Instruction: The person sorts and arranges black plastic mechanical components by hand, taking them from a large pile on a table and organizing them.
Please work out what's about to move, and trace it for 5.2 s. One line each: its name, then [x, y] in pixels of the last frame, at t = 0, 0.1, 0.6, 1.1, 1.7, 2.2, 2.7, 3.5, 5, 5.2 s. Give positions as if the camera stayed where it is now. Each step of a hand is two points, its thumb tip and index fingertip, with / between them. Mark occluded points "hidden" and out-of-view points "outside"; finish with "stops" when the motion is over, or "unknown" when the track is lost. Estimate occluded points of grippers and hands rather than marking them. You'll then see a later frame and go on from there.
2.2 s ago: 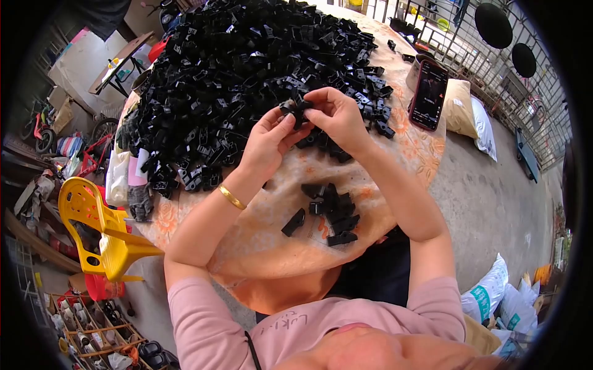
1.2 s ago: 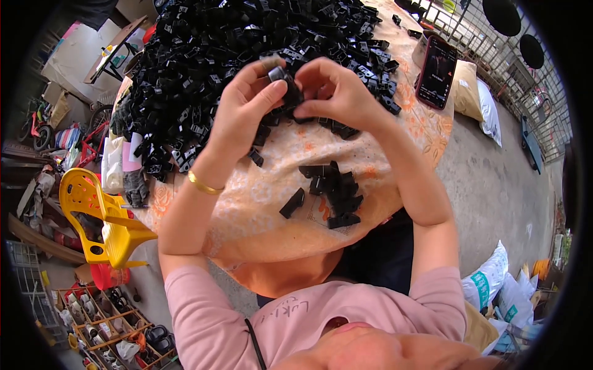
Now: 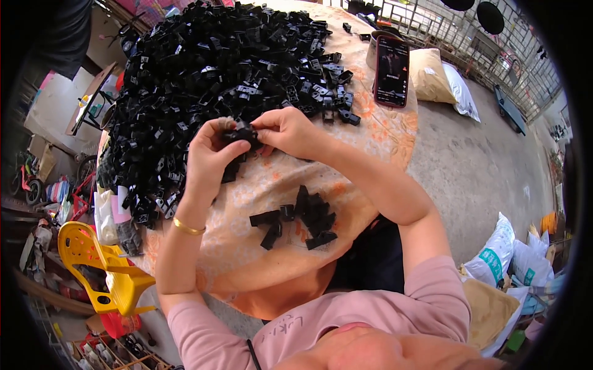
black plastic clip: [241, 137] [244, 131] [246, 131] [240, 134] [292, 245] stops
black plastic clip: hidden hidden hidden hidden [314, 150] [280, 122] [254, 109] [254, 114] [326, 186] [326, 186]
black plastic clip: hidden hidden hidden hidden hidden hidden hidden hidden [280, 93] [262, 97]
left hand: [247, 144]/[238, 125] [247, 138]/[236, 113] [252, 143]/[237, 111] [237, 137]/[229, 108] [313, 160]/[319, 146] [285, 131]/[275, 116] [260, 116]/[257, 101] [254, 115]/[251, 94] [264, 117]/[255, 108] [259, 110]/[251, 101]
right hand: [257, 134]/[248, 132] [260, 131]/[251, 129] [264, 131]/[254, 120] [256, 134]/[246, 125] [328, 88]/[319, 76] [302, 80]/[297, 69] [275, 103]/[260, 92] [265, 124]/[253, 90] [283, 89]/[270, 73] [278, 93]/[265, 78]

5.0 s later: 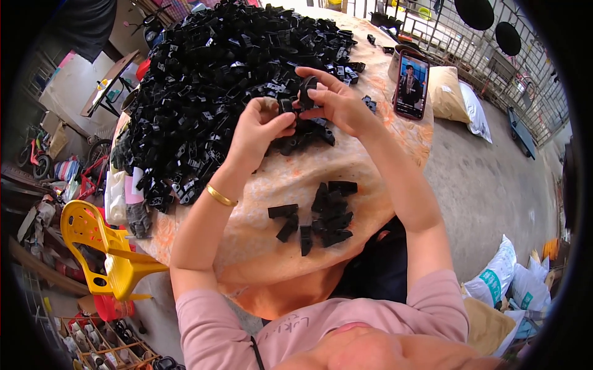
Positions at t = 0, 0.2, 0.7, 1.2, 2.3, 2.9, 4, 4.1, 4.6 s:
black plastic clip: [307, 93] [289, 96] [288, 107] [289, 110] [281, 106] hidden [297, 191] stops
black plastic clip: hidden hidden hidden hidden hidden hidden [296, 106] [286, 108] [283, 115]
left hand: [288, 115]/[280, 107] [284, 107]/[277, 98] [290, 115]/[281, 109] [291, 116]/[282, 110] [288, 110]/[282, 91] [327, 190]/[332, 163] [300, 119]/[292, 104] [283, 110]/[276, 96] [287, 108]/[287, 102]
right hand: [309, 90]/[297, 74] [304, 94]/[293, 78] [301, 96]/[284, 91] [300, 99]/[280, 94] [284, 114]/[286, 87] [364, 118]/[368, 96] [306, 106]/[309, 98] [298, 110]/[299, 103] [286, 123]/[290, 95]

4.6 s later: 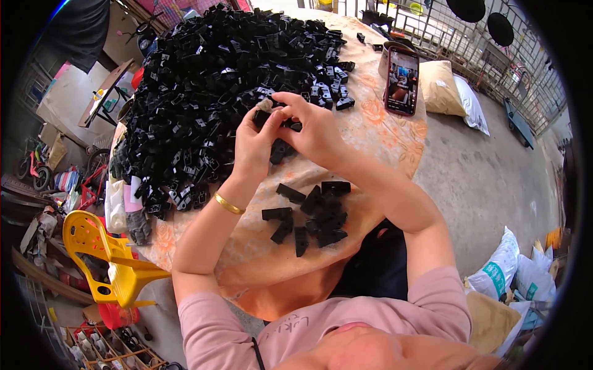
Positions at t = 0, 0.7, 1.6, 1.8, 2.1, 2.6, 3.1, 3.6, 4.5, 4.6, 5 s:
black plastic clip: [273, 119] [313, 181] stops
black plastic clip: hidden hidden [286, 96] [276, 107] [279, 103] [282, 111] [273, 109] [354, 203] stops
left hand: [277, 112]/[277, 106] [315, 150]/[318, 136] [287, 121]/[278, 107] [283, 112]/[276, 101] [276, 108]/[273, 95] [279, 109]/[271, 89] [280, 112]/[270, 84] [321, 170]/[326, 148] [258, 101]/[263, 97] [260, 99]/[269, 92] [277, 114]/[274, 102]
right hand: [277, 127]/[279, 99] [332, 75]/[332, 67] [290, 97]/[287, 75] [290, 99]/[289, 76] [290, 109]/[292, 68] [283, 116]/[281, 84] [288, 114]/[279, 92] [316, 105]/[314, 91] [285, 114]/[278, 107] [288, 111]/[282, 104] [290, 107]/[281, 103]

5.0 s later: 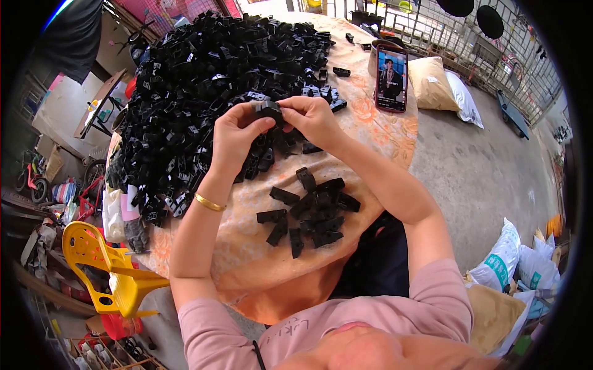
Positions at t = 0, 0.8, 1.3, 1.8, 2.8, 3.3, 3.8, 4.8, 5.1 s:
black plastic clip: [269, 113] [306, 167] [308, 179] stops
black plastic clip: hidden hidden [320, 89] [277, 101] [262, 105] [270, 115] [355, 227] stops
left hand: [268, 117]/[265, 105] [309, 179]/[319, 149] [311, 156]/[313, 141] [267, 112]/[271, 106] [269, 111]/[265, 99] [274, 118]/[274, 100] [295, 145]/[303, 131] [275, 115]/[263, 106] [276, 114]/[267, 101]
right hand: [280, 110]/[272, 106] [324, 83]/[316, 71] [321, 94]/[325, 84] [283, 105]/[283, 98] [279, 114]/[283, 105] [289, 121]/[280, 90] [325, 88]/[324, 72] [282, 108]/[273, 113] [282, 111]/[275, 103]

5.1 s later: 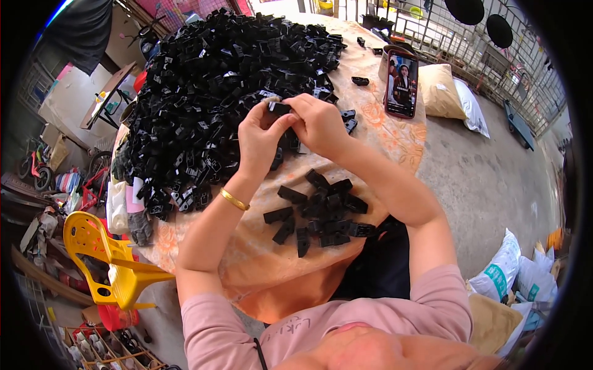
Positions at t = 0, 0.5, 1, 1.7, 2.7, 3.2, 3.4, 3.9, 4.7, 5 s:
black plastic clip: [280, 108] [321, 167] [362, 159] stops
black plastic clip: hidden hidden hidden hidden hidden hidden [331, 99] [285, 111] [276, 109] [276, 109]
left hand: [288, 114]/[279, 101] [319, 181]/[328, 151] [305, 146]/[294, 136] [272, 106]/[276, 102] [282, 108]/[277, 91] [313, 188]/[323, 165] [289, 138]/[282, 132] [289, 129]/[284, 114] [280, 110]/[275, 96] [279, 113]/[278, 89]
right hand: [293, 110]/[287, 103] [320, 74]/[319, 64] [322, 77]/[328, 77] [286, 118]/[284, 95] [283, 117]/[281, 93] [333, 102]/[325, 89] [328, 104]/[326, 89] [298, 105]/[288, 100] [289, 109]/[280, 93] [299, 109]/[286, 88]

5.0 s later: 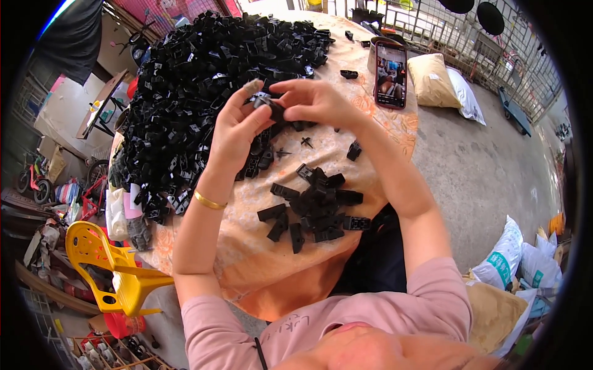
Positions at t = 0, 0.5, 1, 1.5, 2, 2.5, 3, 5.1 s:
black plastic clip: [267, 106] [326, 186] stops
black plastic clip: hidden hidden hidden [283, 96] [277, 102] [271, 111] [278, 104] [303, 122]
left hand: [271, 110]/[269, 86] [297, 136]/[298, 121] [272, 115]/[271, 104] [269, 104]/[270, 93] [278, 103]/[278, 95] [278, 110]/[274, 101] [277, 107]/[277, 94] [297, 128]/[296, 103]
right hand: [292, 105]/[278, 85] [332, 118]/[329, 101] [314, 88]/[310, 75] [289, 106]/[282, 87] [288, 103]/[282, 89] [291, 102]/[287, 95] [288, 109]/[284, 96] [299, 98]/[292, 89]

